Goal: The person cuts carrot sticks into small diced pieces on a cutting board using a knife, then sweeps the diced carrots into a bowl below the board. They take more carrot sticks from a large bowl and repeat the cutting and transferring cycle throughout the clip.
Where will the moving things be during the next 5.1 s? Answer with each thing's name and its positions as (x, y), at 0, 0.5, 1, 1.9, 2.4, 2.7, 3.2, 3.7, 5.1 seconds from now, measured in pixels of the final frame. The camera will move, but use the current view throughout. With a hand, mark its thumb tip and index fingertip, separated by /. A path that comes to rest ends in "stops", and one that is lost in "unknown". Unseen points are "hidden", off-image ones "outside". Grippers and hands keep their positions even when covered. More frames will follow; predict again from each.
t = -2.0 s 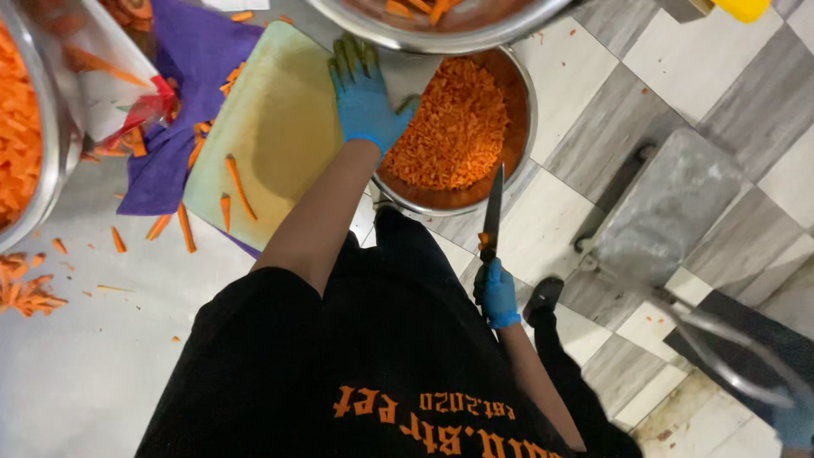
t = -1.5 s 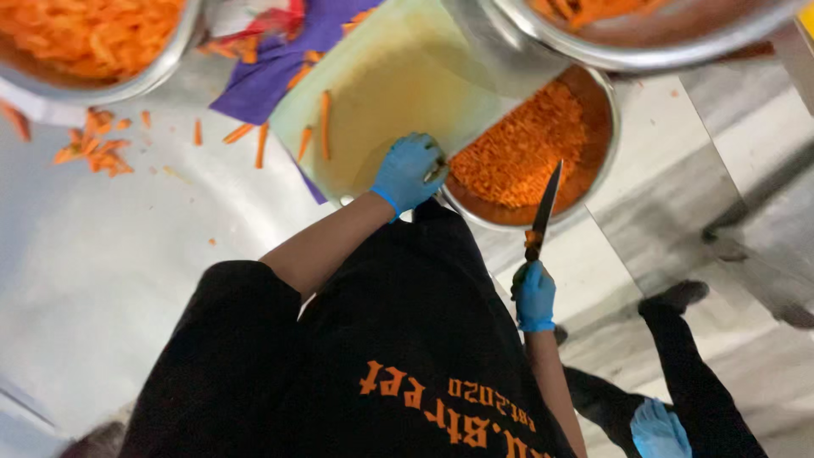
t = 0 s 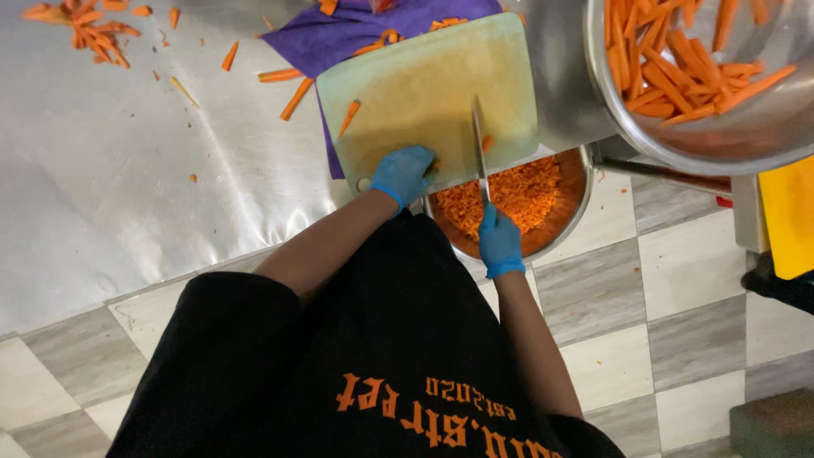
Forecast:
kitchen knife: (482, 168) (540, 215) (484, 211) (493, 195) (458, 158) (447, 164) (441, 173) (422, 159) (462, 166)
thick carrot stick: hidden hidden hidden (425, 144) (436, 157) (435, 162) (432, 166) (419, 145) (445, 150)
left hand: (433, 172)/(430, 164) (472, 151)/(481, 136) (314, 61)/(306, 32) (408, 160)/(427, 155) (433, 137)/(426, 129) (432, 138)/(430, 137) (433, 143)/(426, 139) (408, 138)/(411, 138) (443, 168)/(428, 145)
right hand: (490, 205)/(487, 216) (533, 251)/(514, 265) (495, 242)/(490, 260) (494, 230)/(484, 247) (467, 199)/(459, 222) (463, 200)/(457, 231) (457, 199)/(449, 224) (427, 190)/(438, 210) (470, 206)/(467, 221)

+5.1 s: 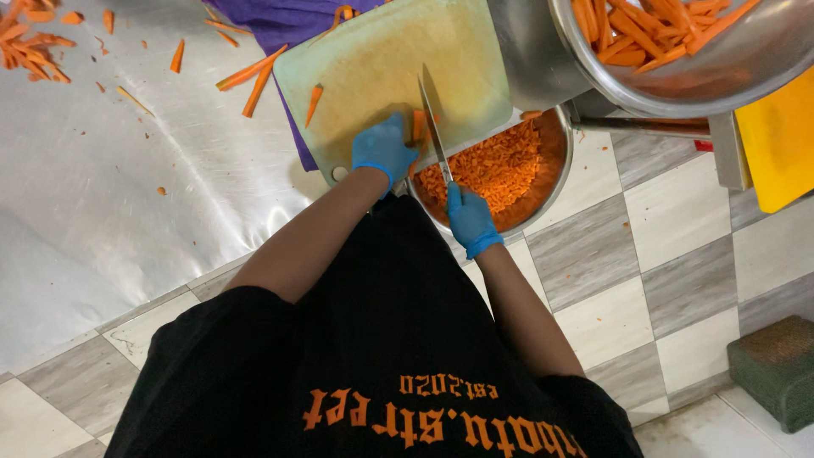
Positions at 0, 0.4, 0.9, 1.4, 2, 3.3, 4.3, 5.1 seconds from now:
kitchen knife: (438, 142) (437, 143) (435, 140) (411, 134) (399, 145) (505, 159) (478, 124) (448, 119)
thick carrot stick: (418, 129) (428, 126) (429, 130) (404, 146) (410, 141) hidden hidden hidden
pair of carrot sticks: (252, 80) (252, 80) (252, 80) (252, 80) (252, 80) (263, 74) (434, 115) (434, 119)
left hand: (419, 147)/(400, 125) (415, 131)/(415, 119) (401, 152)/(404, 147) (393, 162)/(384, 150) (388, 162)/(379, 157) (266, 112)/(253, 94) (409, 142)/(399, 115) (414, 137)/(408, 123)
right hand: (451, 183)/(450, 198) (459, 178)/(468, 190) (459, 169)/(476, 189) (437, 175)/(447, 187) (425, 180)/(438, 197) (496, 196)/(483, 213) (487, 161)/(487, 177) (461, 159)/(464, 178)

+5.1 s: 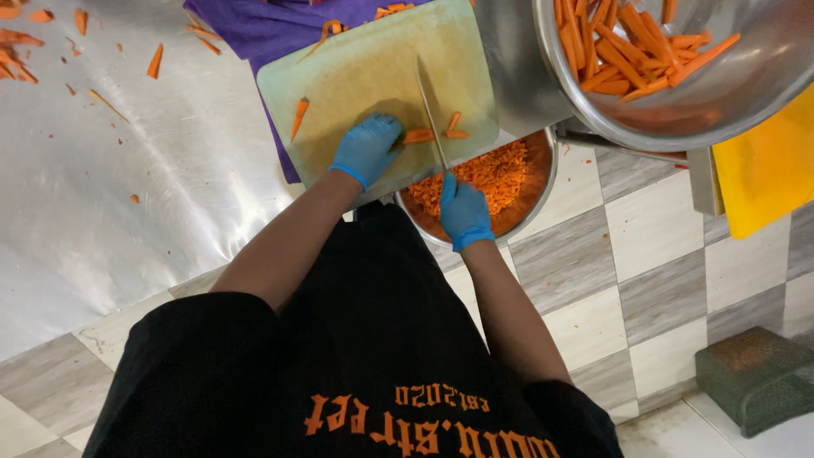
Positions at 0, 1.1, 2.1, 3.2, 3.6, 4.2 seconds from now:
kitchen knife: (435, 132) (396, 154) (448, 172) (487, 320) (472, 331) (459, 325)
pair of carrot sticks: (420, 134) (396, 132) hidden hidden hidden hidden
left hand: (400, 150)/(394, 136) (377, 140)/(374, 118) (299, 117)/(289, 111) (533, 10)/(546, 5) outside outside
right hand: (446, 174)/(449, 192) (413, 194)/(414, 203) (445, 182)/(418, 197) (477, 331)/(453, 335) (461, 340)/(437, 337) (447, 334)/(422, 336)

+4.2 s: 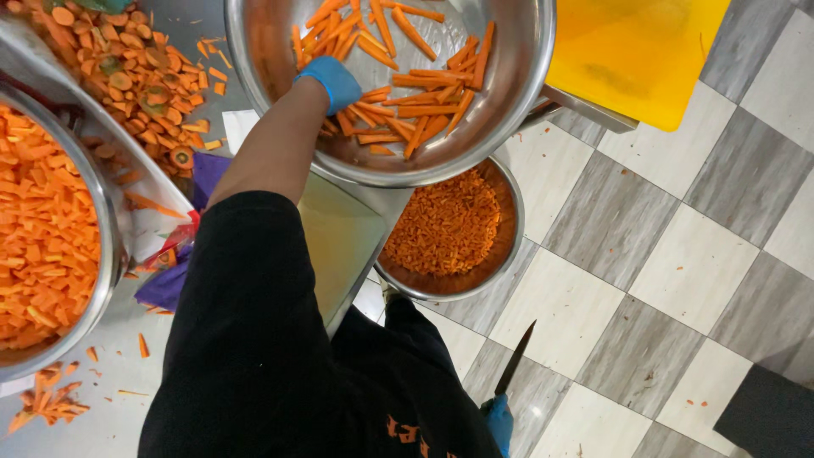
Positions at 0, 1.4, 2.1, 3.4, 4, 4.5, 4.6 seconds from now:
kitchen knife: (510, 369) (367, 237) (345, 241) (356, 236) (355, 223) (346, 229) (340, 236)
bunch of carrot sticks: (341, 112) (314, 254) (313, 255) (306, 263) (315, 250) (311, 262) (310, 262)
left hand: (355, 90)/(347, 92) (332, 279)/(284, 240) (303, 242)/(290, 233) (289, 292)/(279, 276) (340, 262)/(289, 237) (292, 265)/(280, 258) (292, 259)/(283, 253)
right hand: (504, 385)/(485, 401) (394, 261)/(408, 264) (366, 266)/(379, 279) (383, 263)/(390, 275) (383, 254)/(394, 261) (376, 257)/(387, 265) (373, 259)/(385, 263)

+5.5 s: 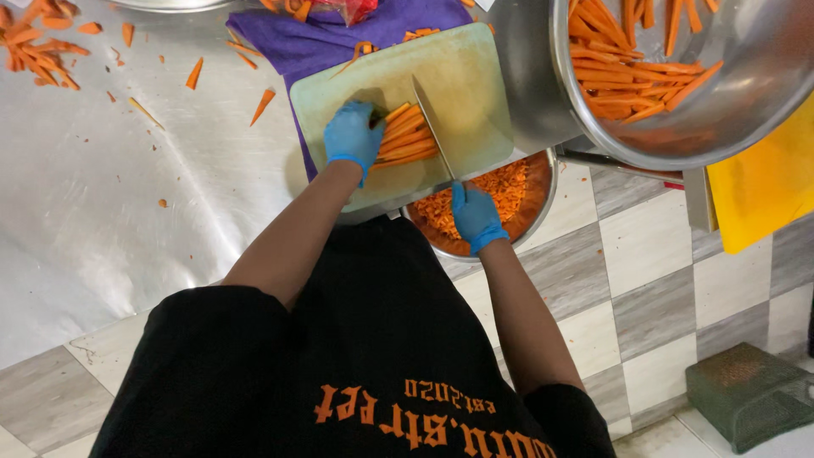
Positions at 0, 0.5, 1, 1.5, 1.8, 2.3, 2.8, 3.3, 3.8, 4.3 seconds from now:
kitchen knife: (438, 140) (440, 135) (426, 139) (423, 137) (422, 122) (414, 148) (409, 142) (394, 160) (395, 148) (389, 169)
left hand: (385, 126)/(375, 116) (396, 124)/(393, 106) (414, 170)/(393, 108) (414, 174)/(400, 126) (415, 182)/(392, 118) (406, 189)/(411, 115) (390, 195)/(355, 109) (394, 193)/(392, 113) (374, 193)/(342, 106) (388, 195)/(379, 114)
right hand: (455, 185)/(459, 190) (455, 179)/(453, 191) (444, 181)/(443, 191) (433, 170)/(440, 193) (438, 163)/(442, 182) (425, 181)/(435, 204) (426, 182)/(427, 199) (406, 191)/(418, 210) (411, 193)/(413, 209) (397, 188)/(406, 203)

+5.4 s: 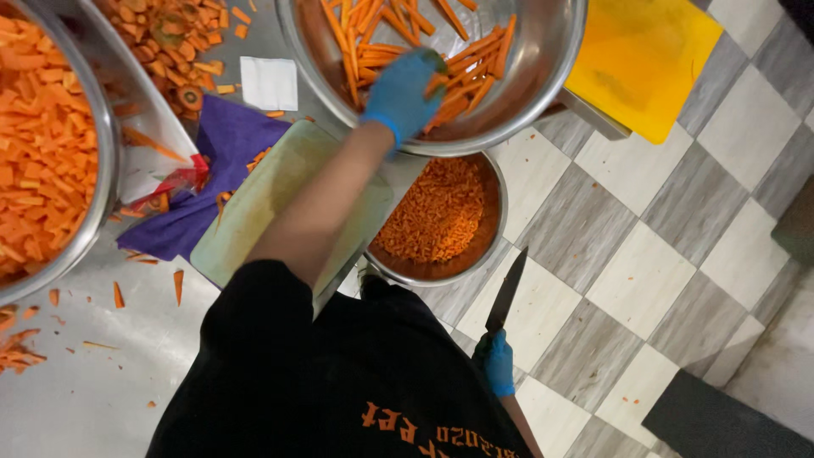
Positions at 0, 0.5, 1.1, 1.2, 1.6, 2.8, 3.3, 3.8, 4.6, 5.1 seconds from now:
kitchen knife: (502, 303) (488, 309) (459, 270) (422, 257) (394, 209) (361, 217) (368, 226) (382, 220) (394, 221) (320, 272)
bunch of carrot sticks: hidden (396, 85) (306, 194) (309, 210) (301, 227) (312, 222) (313, 224) (313, 220) (295, 227) (295, 227)
tapered carrot wedge: hidden hidden hidden hidden hidden hidden hidden hidden (259, 273) (297, 278)
left hand: (440, 92)/(440, 74) (407, 94)/(404, 60) (317, 225)/(301, 190) (314, 235)/(294, 207) (315, 250)/(255, 211) (298, 218)/(287, 209) (301, 230)/(299, 216) (311, 209)/(313, 206) (247, 259)/(230, 262) (276, 270)/(270, 267)
right hand: (503, 326)/(483, 344) (489, 325)/(470, 342) (467, 299)/(462, 313) (440, 286)/(440, 301) (409, 241)/(411, 257) (378, 249)/(388, 256) (385, 258)/(394, 263) (396, 254)/(400, 265) (417, 257)/(413, 274) (355, 281)/(372, 292)

